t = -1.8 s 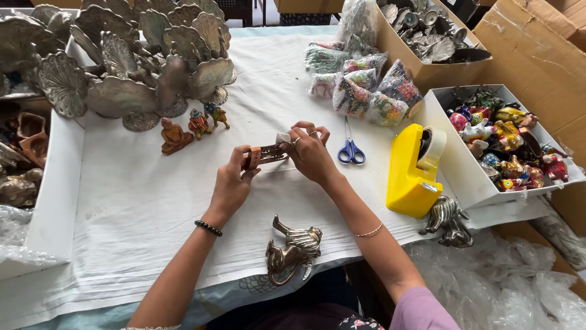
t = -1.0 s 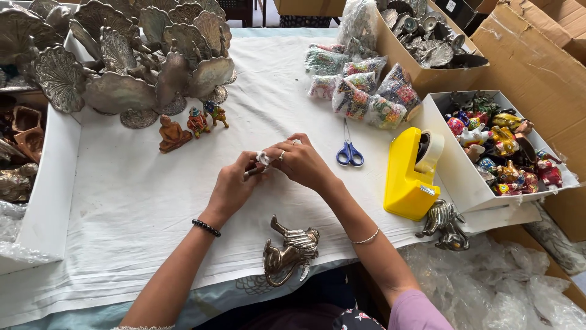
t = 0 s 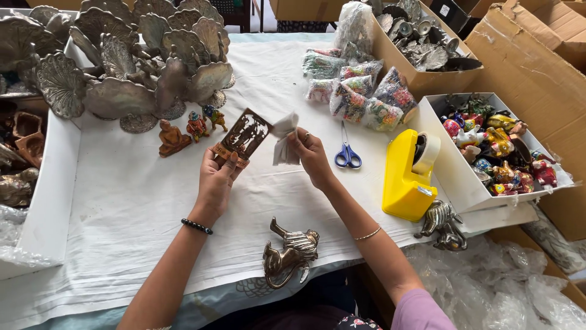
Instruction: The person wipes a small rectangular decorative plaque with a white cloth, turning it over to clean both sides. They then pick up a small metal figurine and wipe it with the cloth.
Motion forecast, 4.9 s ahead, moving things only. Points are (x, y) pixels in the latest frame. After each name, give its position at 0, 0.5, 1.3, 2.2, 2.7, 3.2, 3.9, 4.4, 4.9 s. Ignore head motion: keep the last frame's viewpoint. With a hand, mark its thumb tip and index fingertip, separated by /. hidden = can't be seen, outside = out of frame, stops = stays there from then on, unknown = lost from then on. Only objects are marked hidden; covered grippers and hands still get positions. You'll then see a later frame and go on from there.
small rectangular copper cut-out plaque: (243, 137) (250, 147) (273, 165) (264, 156) (251, 140) (259, 142) (268, 159) (252, 151) (255, 157)
small white wiping cloth: (286, 140) (270, 147) (292, 132) (287, 157) (275, 157) (274, 165) (284, 164) (253, 164) (256, 154)
left hand: (234, 153)/(229, 146) (248, 161)/(242, 151) (260, 173)/(257, 162) (254, 165)/(248, 155) (238, 155)/(232, 144) (263, 170)/(250, 142) (255, 162)/(280, 166) (229, 149)/(264, 164) (232, 149)/(266, 166)
right hand: (293, 135)/(283, 138) (275, 143)/(279, 120) (303, 126)/(297, 122) (289, 148)/(285, 141) (281, 146)/(275, 148) (278, 153)/(274, 157) (284, 147)/(283, 137) (256, 181)/(250, 170) (260, 174)/(256, 166)

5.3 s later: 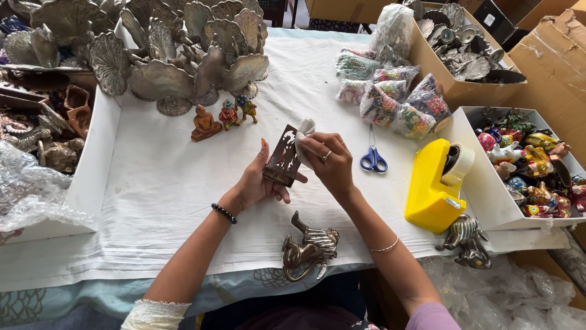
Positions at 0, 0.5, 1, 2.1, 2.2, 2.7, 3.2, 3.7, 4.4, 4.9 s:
small rectangular copper cut-out plaque: (285, 156) (287, 158) (288, 159) (291, 158) (290, 158) (284, 168) (298, 156) (286, 140) (272, 141) (250, 144)
small white wiping cloth: (305, 138) (301, 135) (291, 150) (310, 138) (301, 146) (292, 165) (317, 151) (298, 158) (295, 168) (281, 154)
left hand: (259, 140)/(299, 159) (259, 142)/(302, 160) (261, 143)/(295, 168) (268, 143)/(301, 160) (269, 148)/(300, 162) (297, 179)/(293, 178) (296, 173)/(303, 158) (277, 153)/(286, 143) (263, 141)/(278, 141) (248, 136)/(269, 128)
right hand: (302, 148)/(302, 139) (301, 150)/(299, 143) (289, 162)/(285, 158) (315, 139)/(313, 129) (308, 150)/(310, 140) (287, 161)/(283, 153) (322, 131)/(310, 132) (300, 144)/(293, 132) (291, 156)/(289, 143) (281, 164)/(279, 151)

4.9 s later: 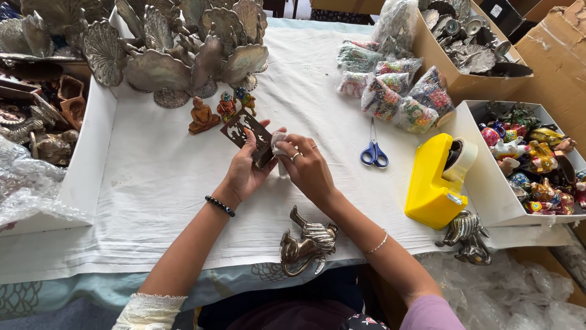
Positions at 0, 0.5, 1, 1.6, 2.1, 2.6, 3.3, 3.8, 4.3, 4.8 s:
small rectangular copper cut-out plaque: (249, 138) (260, 139) (261, 139) (260, 139) (265, 140) (266, 139) (264, 139) (271, 142) (266, 138) (266, 139)
small white wiping cloth: (280, 148) (286, 159) (275, 179) (282, 167) (283, 163) (284, 164) (280, 173) (293, 160) (280, 179) (277, 169)
left hand: (247, 129)/(268, 121) (263, 135)/(281, 124) (265, 138)/(279, 126) (261, 135)/(276, 124) (270, 142)/(280, 127) (269, 140)/(279, 125) (268, 140)/(276, 124) (277, 144)/(285, 129) (265, 138)/(282, 131) (255, 130)/(286, 134)
right hand: (281, 159)/(279, 145) (287, 152)/(288, 137) (267, 174)/(267, 158) (280, 160)/(280, 150) (284, 158)/(288, 155) (278, 164)/(278, 154) (275, 171)/(273, 159) (286, 152)/(287, 143) (274, 178)/(274, 169) (278, 170)/(278, 161)

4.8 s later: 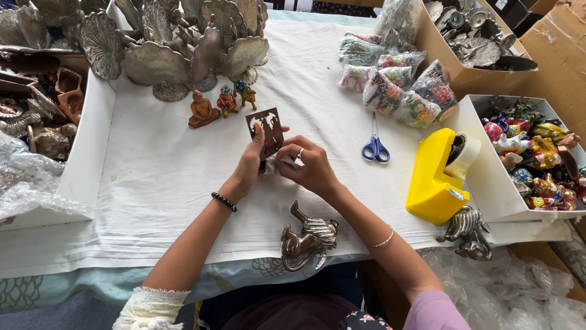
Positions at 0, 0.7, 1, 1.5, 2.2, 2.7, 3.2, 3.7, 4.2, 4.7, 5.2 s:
small rectangular copper cut-out plaque: (266, 135) (264, 137) (273, 143) (274, 141) (278, 145) (279, 146) (283, 146) (280, 144) (284, 144) stops
small white wiping cloth: (277, 165) (264, 170) (292, 143) (275, 153) (289, 135) (292, 140) (294, 133) (290, 140) (296, 134) (299, 133) (282, 154)
left hand: (256, 126)/(287, 129) (237, 125)/(277, 125) (249, 126)/(287, 133) (250, 126)/(286, 133) (257, 127)/(290, 139) (262, 132)/(290, 137) (266, 129)/(295, 148) (262, 126)/(291, 144) (267, 128)/(294, 143) (266, 127)/(295, 142) (265, 128)/(291, 149)
right hand: (279, 166)/(278, 157) (274, 173)/(261, 160) (299, 140)/(296, 126) (280, 155)/(276, 145) (293, 137)/(292, 126) (297, 142)/(293, 133) (303, 132)/(300, 125) (294, 142)/(293, 138) (298, 139)/(295, 140) (300, 141)/(300, 141) (286, 151)/(289, 145)

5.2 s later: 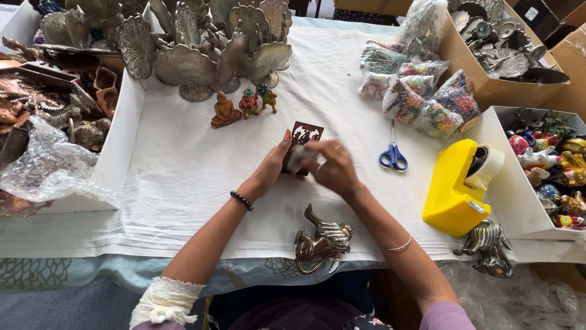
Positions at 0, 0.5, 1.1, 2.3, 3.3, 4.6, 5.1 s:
small white wiping cloth: (300, 159) (288, 175) (304, 152) (296, 170) (303, 159) (297, 161) (294, 166)
right hand: (304, 156)/(307, 150) (302, 179)/(290, 166) (304, 159)/(308, 160) (295, 174)/(293, 174) (307, 158)/(308, 159) (305, 158)/(305, 163) (292, 173)/(296, 174)

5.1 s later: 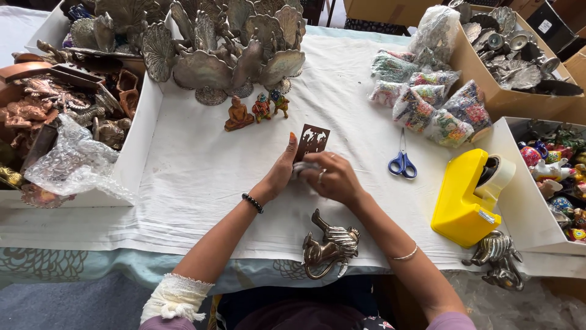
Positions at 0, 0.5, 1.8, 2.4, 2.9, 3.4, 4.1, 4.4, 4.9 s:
small rectangular copper cut-out plaque: (310, 149) (313, 150) (312, 155) (311, 151) (309, 173) (316, 159) (302, 141) (308, 135) (288, 141)
small white wiping cloth: (305, 169) (304, 178) (331, 143) (308, 158) (318, 149) (340, 143) (321, 157) (329, 154) (303, 162)
left hand: (290, 138)/(317, 148) (293, 137)/(316, 160) (294, 136)/(326, 150) (289, 137)/(317, 159) (300, 148)/(319, 173) (317, 158)/(326, 168) (298, 141)/(307, 141) (309, 146)/(297, 122) (277, 130)/(308, 136)
right hand: (302, 176)/(306, 177) (299, 183)/(300, 180) (330, 148)/(334, 139) (309, 165)/(303, 163) (309, 159)/(308, 147) (335, 138)/(332, 137) (308, 159)/(308, 153) (315, 152)/(324, 144) (303, 167)/(293, 158)

